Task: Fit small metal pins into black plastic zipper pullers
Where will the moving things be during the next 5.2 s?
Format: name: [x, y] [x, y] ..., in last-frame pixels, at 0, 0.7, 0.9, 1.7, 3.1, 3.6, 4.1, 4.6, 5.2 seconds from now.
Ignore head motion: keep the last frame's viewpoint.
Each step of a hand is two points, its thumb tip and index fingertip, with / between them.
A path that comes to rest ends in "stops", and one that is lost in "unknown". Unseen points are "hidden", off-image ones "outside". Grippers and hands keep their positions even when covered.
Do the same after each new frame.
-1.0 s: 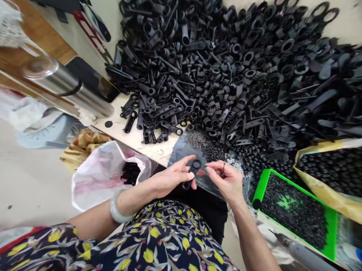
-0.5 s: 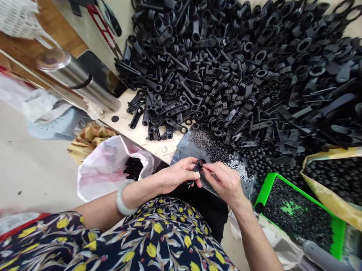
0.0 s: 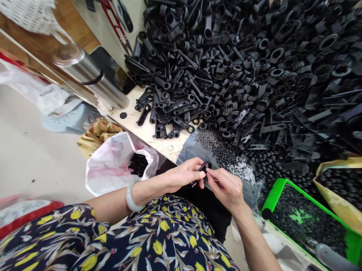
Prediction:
black plastic zipper puller: [200, 170] [201, 168] [200, 167] [200, 164] [200, 168] [146, 118] [142, 107] [138, 97] [138, 97]
thin metal pin-setting tool: hidden hidden hidden [204, 171] hidden [218, 163] hidden hidden hidden
left hand: [210, 175]/[208, 171] [204, 172]/[205, 172] [206, 171]/[205, 170] [208, 168]/[204, 166] [203, 174]/[203, 173] [153, 124]/[153, 119] unknown
right hand: [211, 174]/[207, 172] [208, 173]/[205, 175] [210, 172]/[206, 170] [214, 180]/[204, 172] [212, 185]/[204, 181] [215, 166]/[215, 160] [212, 157]/[209, 155] [218, 165]/[215, 161] [213, 165]/[212, 165]

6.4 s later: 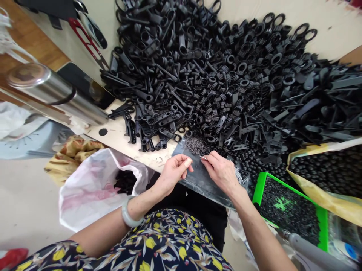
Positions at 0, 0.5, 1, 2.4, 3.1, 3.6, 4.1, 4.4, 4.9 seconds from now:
thin metal pin-setting tool: hidden hidden hidden hidden [222, 163] [236, 161] [217, 173] hidden hidden
left hand: [194, 160]/[191, 166] [198, 166]/[196, 171] [202, 169]/[201, 174] [196, 167]/[197, 174] [170, 135]/[179, 135] [185, 144]/[186, 142] [200, 176]/[198, 164] [201, 178]/[199, 170] [199, 178]/[197, 172]
right hand: [204, 161]/[201, 161] [202, 168]/[198, 169] [203, 169]/[201, 169] [200, 174]/[196, 172] [207, 162]/[204, 161] [217, 165]/[213, 163] [204, 170]/[201, 168] [201, 173]/[197, 170] [200, 175]/[196, 172]

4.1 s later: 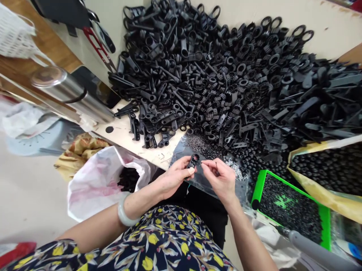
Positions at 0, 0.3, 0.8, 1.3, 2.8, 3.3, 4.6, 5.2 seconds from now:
black plastic zipper puller: [193, 163] [193, 165] [192, 167] [192, 166] [191, 166] [190, 165] [171, 150] [120, 126]
thin metal pin-setting tool: [216, 169] hidden hidden hidden [196, 169] [195, 170] [207, 165] [204, 162]
left hand: [200, 170]/[198, 160] [201, 172]/[199, 165] [199, 173]/[198, 168] [199, 168]/[198, 169] [196, 167]/[195, 169] [196, 166]/[195, 168] [174, 153]/[176, 149] [127, 128]/[124, 120]
right hand: [204, 165]/[201, 164] [202, 169]/[198, 166] [200, 171]/[197, 168] [201, 173]/[198, 171] [205, 178]/[198, 169] [205, 180]/[197, 170] [207, 167]/[206, 163] [204, 164]/[206, 162]

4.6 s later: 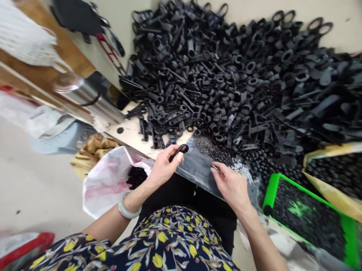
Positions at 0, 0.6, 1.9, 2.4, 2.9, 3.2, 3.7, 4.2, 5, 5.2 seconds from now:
black plastic zipper puller: [179, 152] [131, 128] [136, 129] stops
left hand: [183, 155]/[184, 151] [137, 130]/[135, 122] [209, 166]/[207, 166] [200, 155]/[203, 160] [189, 149]/[191, 158] [194, 155]/[195, 163] [213, 170]/[211, 176] [215, 168]/[211, 175] [213, 169]/[212, 175] [214, 168]/[210, 177]
right hand: [215, 170]/[214, 166] [213, 167]/[214, 165] [223, 171]/[212, 170] unknown

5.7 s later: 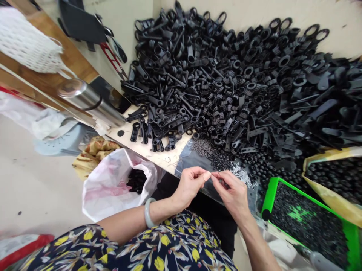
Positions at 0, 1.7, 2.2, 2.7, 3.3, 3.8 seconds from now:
handful of black zipper pullers: hidden [159, 105] [153, 99] [184, 126] [180, 138] [180, 138]
left hand: [212, 173]/[210, 179] [156, 109]/[151, 103] [162, 113]/[153, 91] [181, 127]/[182, 114] [156, 107]/[166, 97] [159, 95]/[160, 90]

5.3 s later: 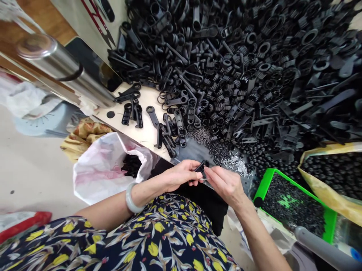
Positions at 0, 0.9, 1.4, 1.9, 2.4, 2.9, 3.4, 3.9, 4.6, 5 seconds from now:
black plastic zipper puller: [200, 168] [199, 166] [200, 166] [198, 166] [200, 171] [138, 127] [149, 121] [148, 125] stops
black plastic zipper puller: [169, 146] [169, 146] [169, 146] [169, 146] [169, 146] [169, 146] [169, 146] [181, 143] [191, 156] [187, 153]
thin metal pin-setting tool: hidden hidden [205, 171] [204, 171] [205, 177] [212, 153] [178, 154] hidden hidden hidden
left hand: [210, 177]/[207, 177] [209, 170]/[205, 174] [209, 171]/[206, 172] [208, 169]/[204, 174] [202, 173]/[204, 176] [136, 126]/[142, 127] [140, 122]/[141, 110] [184, 157]/[192, 160] [196, 157]/[197, 157] [194, 158]/[193, 155]
right hand: [209, 176]/[202, 170] [217, 175]/[211, 161] [216, 183]/[206, 172] [213, 183]/[204, 171] [216, 189]/[204, 177] [209, 154]/[209, 151] [174, 155]/[177, 154] [208, 169]/[207, 163] [209, 155]/[208, 156] [207, 146]/[206, 149]

